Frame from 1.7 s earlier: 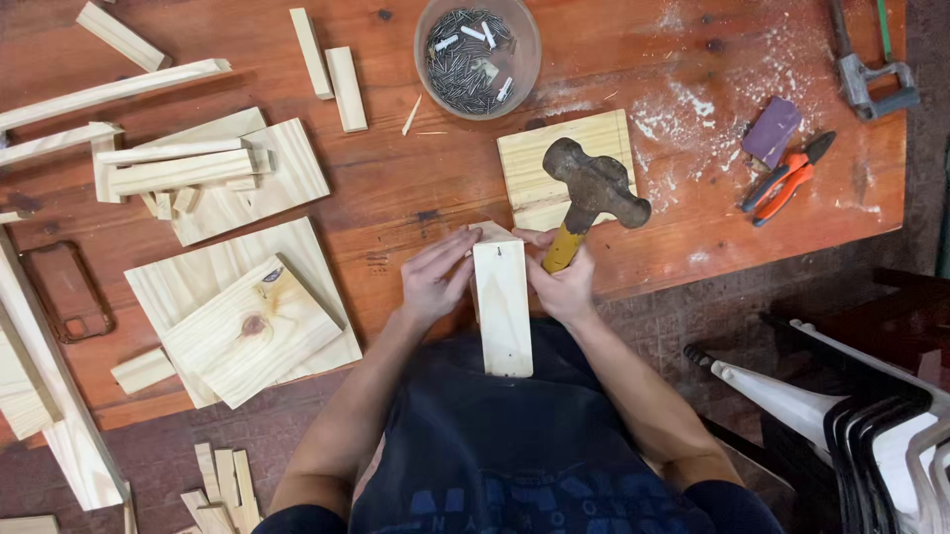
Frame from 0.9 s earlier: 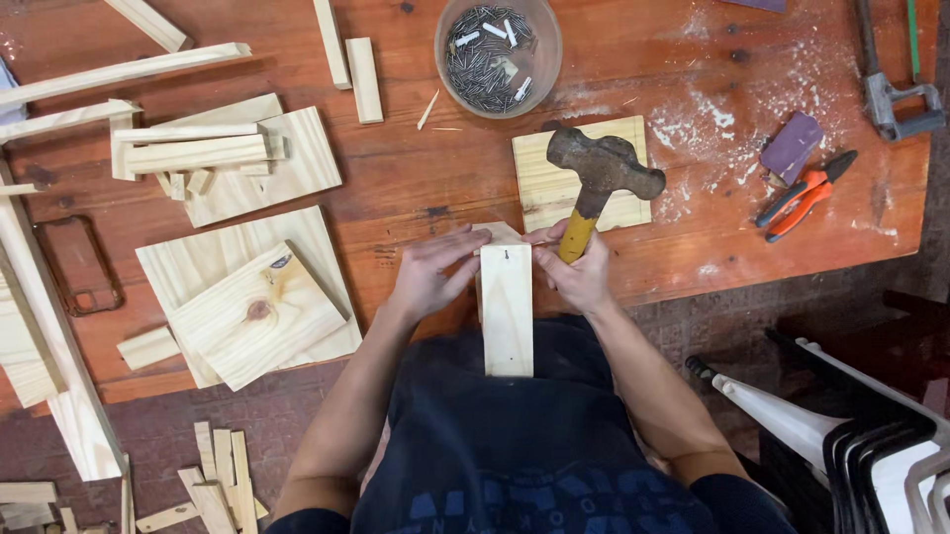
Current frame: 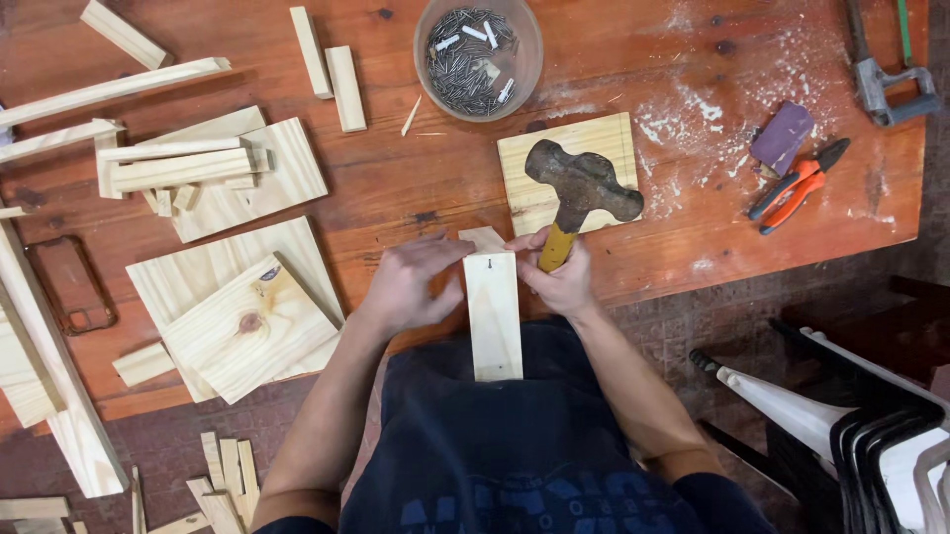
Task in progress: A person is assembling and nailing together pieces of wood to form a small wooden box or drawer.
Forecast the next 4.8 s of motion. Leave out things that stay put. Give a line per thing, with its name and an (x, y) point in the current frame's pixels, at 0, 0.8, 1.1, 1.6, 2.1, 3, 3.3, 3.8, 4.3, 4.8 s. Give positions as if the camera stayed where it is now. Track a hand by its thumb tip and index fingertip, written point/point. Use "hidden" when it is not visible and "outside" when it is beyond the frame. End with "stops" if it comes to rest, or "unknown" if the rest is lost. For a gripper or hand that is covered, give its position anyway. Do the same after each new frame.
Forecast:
ball-peen hammer with yellow handle: (573, 211) (575, 213) (574, 212) (568, 210) (561, 217) (495, 250) (494, 248) (505, 227) (557, 278) (545, 301)
left hand: (462, 266)/(474, 252) (480, 269)/(489, 251) (484, 267)/(491, 248) (485, 264)/(490, 248) (486, 263)/(491, 247) (484, 264)/(487, 267) (485, 268)/(484, 276) (490, 264)/(493, 248) stops
right hand: (511, 265)/(532, 244) (513, 261)/(536, 242) (513, 263)/(536, 242) (521, 260)/(539, 243) (521, 261)/(529, 248) (503, 263)/(510, 255) (496, 264)/(508, 256) (496, 257)/(514, 244) (558, 329)/(574, 327) (563, 341)/(579, 334)

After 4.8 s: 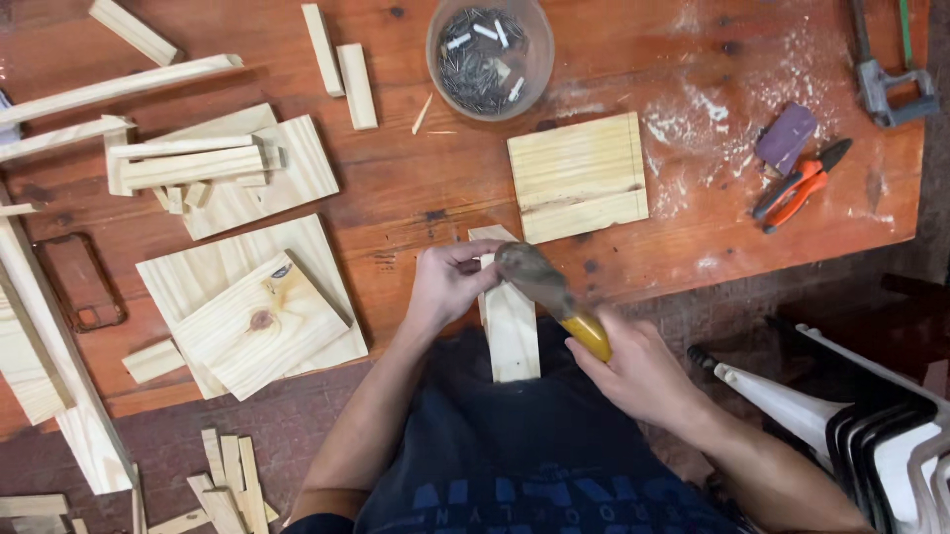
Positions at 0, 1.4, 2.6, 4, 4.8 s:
ball-peen hammer with yellow handle: (557, 300) (567, 299) (567, 295) (561, 242) (546, 211)
right hand: (574, 339)/(590, 332) (571, 349)/(591, 342) (571, 349)/(586, 342) (532, 276)/(552, 273) (509, 253)/(519, 250)

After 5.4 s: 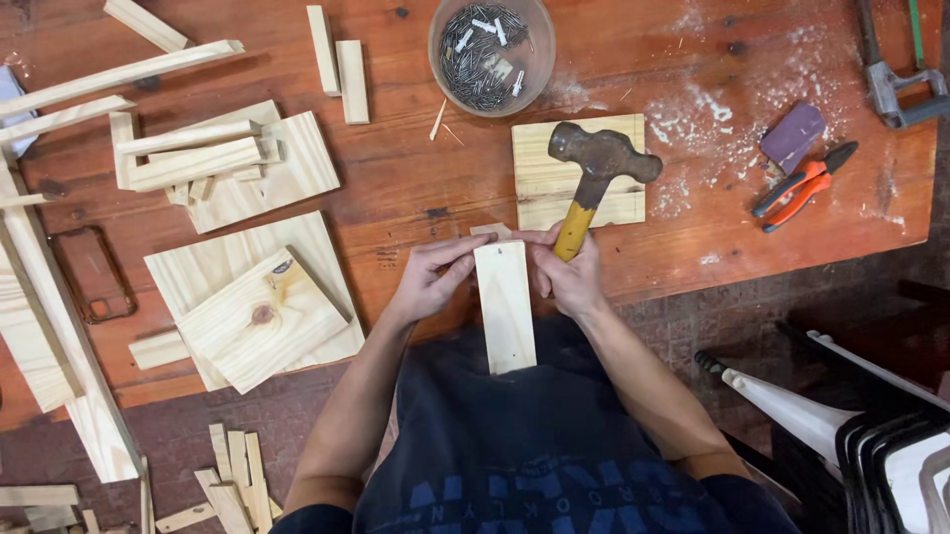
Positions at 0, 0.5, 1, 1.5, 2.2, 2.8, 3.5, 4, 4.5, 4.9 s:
ball-peen hammer with yellow handle: (592, 187) (587, 195) (588, 192) (585, 179) (588, 184) (556, 305) (553, 287) (577, 317) (578, 287) (560, 193)
left hand: (471, 257)/(487, 239) (473, 258)/(489, 241) (472, 261)/(486, 243) (476, 272)/(494, 245) (496, 250)/(502, 236) (497, 249)/(503, 236) (495, 247)/(503, 232) (497, 251)/(505, 236) (495, 253)/(505, 240) (504, 255)/(502, 237)
right hand: (533, 250)/(548, 239) (521, 257)/(543, 244) (524, 256)/(545, 239) (523, 249)/(546, 233) (522, 253)/(548, 236) (565, 340)/(580, 328) (560, 342)/(573, 316) (567, 342)/(585, 333) (559, 321)/(571, 315) (523, 252)/(539, 249)

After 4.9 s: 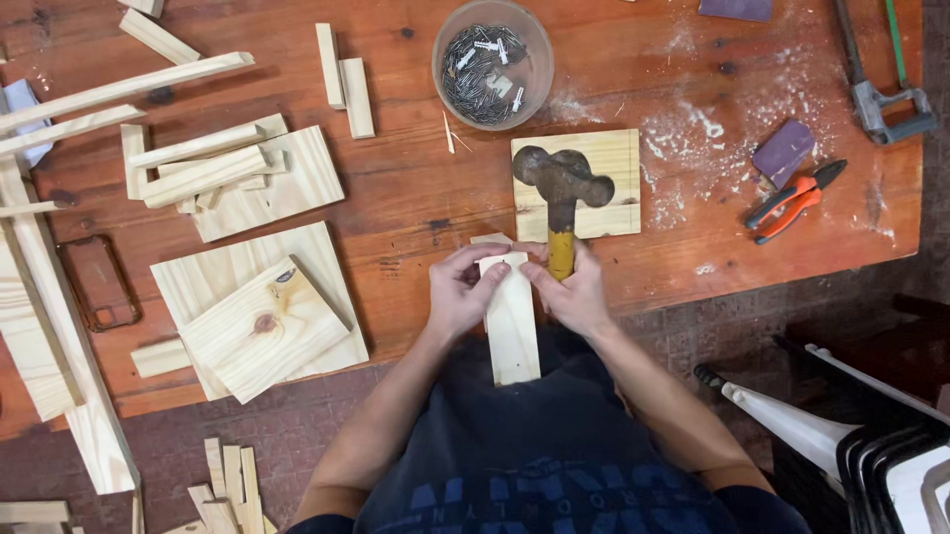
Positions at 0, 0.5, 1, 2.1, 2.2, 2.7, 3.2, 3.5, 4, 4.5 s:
ball-peen hammer with yellow handle: (561, 206) (564, 216) (562, 210) (562, 220) (567, 208) (585, 198) (585, 199) (597, 204) (616, 231) (634, 207)
left hand: (507, 265)/(504, 248) (508, 266)/(503, 254) (501, 266)/(505, 251) (505, 264)/(506, 267) (509, 270)/(513, 269) (498, 291)/(474, 250) (489, 267)/(483, 239) (482, 273)/(466, 235) (487, 311)/(463, 277) (540, 268)/(468, 264)
right hand: (525, 263)/(541, 260) (521, 262)/(537, 267) (522, 260)/(541, 260) (525, 264)/(541, 267) (527, 258)/(541, 261) (524, 259)/(546, 254) (518, 262)/(542, 254) (525, 263)/(553, 254) (588, 284)/(599, 288) (623, 266)/(630, 269)

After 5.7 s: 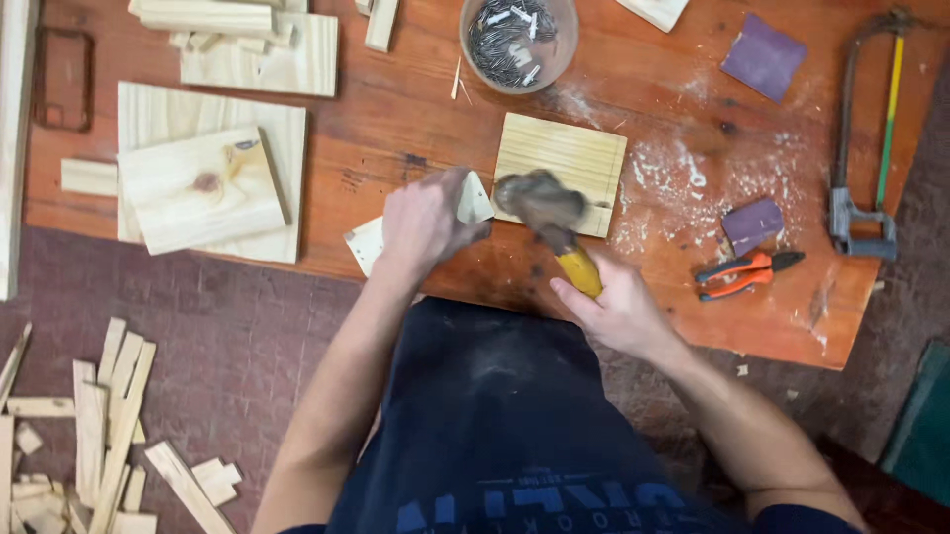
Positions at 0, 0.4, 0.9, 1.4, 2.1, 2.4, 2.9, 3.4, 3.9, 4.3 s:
ball-peen hammer with yellow handle: (555, 231) (538, 211) (547, 144) (530, 123) (473, 92) (471, 94) (461, 97) (476, 95) (550, 192) (516, 219)
pine wooden box frame: (420, 225) (421, 224) (427, 219) (440, 210) (431, 207) (431, 210) (431, 213) (428, 213) (422, 215) (421, 217)
right hand: (563, 279)/(574, 270) (549, 271)/(569, 271) (509, 207)/(518, 200) (499, 187)/(515, 173) (474, 177)/(481, 154) (472, 181)/(479, 155) (469, 186)/(473, 158) (470, 182)/(478, 157) (560, 237)/(582, 239) (527, 273)/(547, 276)

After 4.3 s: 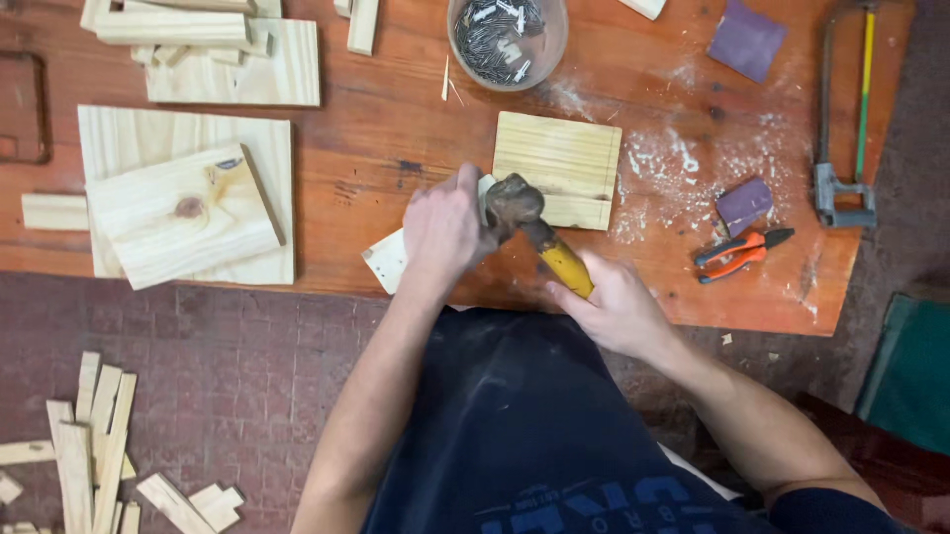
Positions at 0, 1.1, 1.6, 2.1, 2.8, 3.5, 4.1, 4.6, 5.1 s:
ball-peen hammer with yellow handle: (536, 231) (599, 209) (611, 238) (551, 256) (569, 227) (587, 231) (662, 238) (699, 184) (699, 185)
pine wooden box frame: (433, 234) (442, 235) (440, 235) (441, 240) (439, 239) (445, 234) (507, 212) (594, 232) (572, 223)
left hand: (503, 233)/(478, 188) (508, 230)/(482, 190) (505, 233)/(480, 193) (504, 232)/(479, 192) (501, 233)/(477, 195) (510, 236)/(485, 188) (496, 246)/(472, 188) (542, 255)/(506, 195) (516, 179)/(505, 165)
right hand: (552, 287)/(574, 287) (577, 277)/(593, 273) (569, 274)/(581, 263) (549, 282)/(557, 269) (557, 288)/(568, 285) (578, 290)/(590, 287) (634, 285)/(646, 291) (681, 216)/(699, 215) (682, 217)/(710, 205)

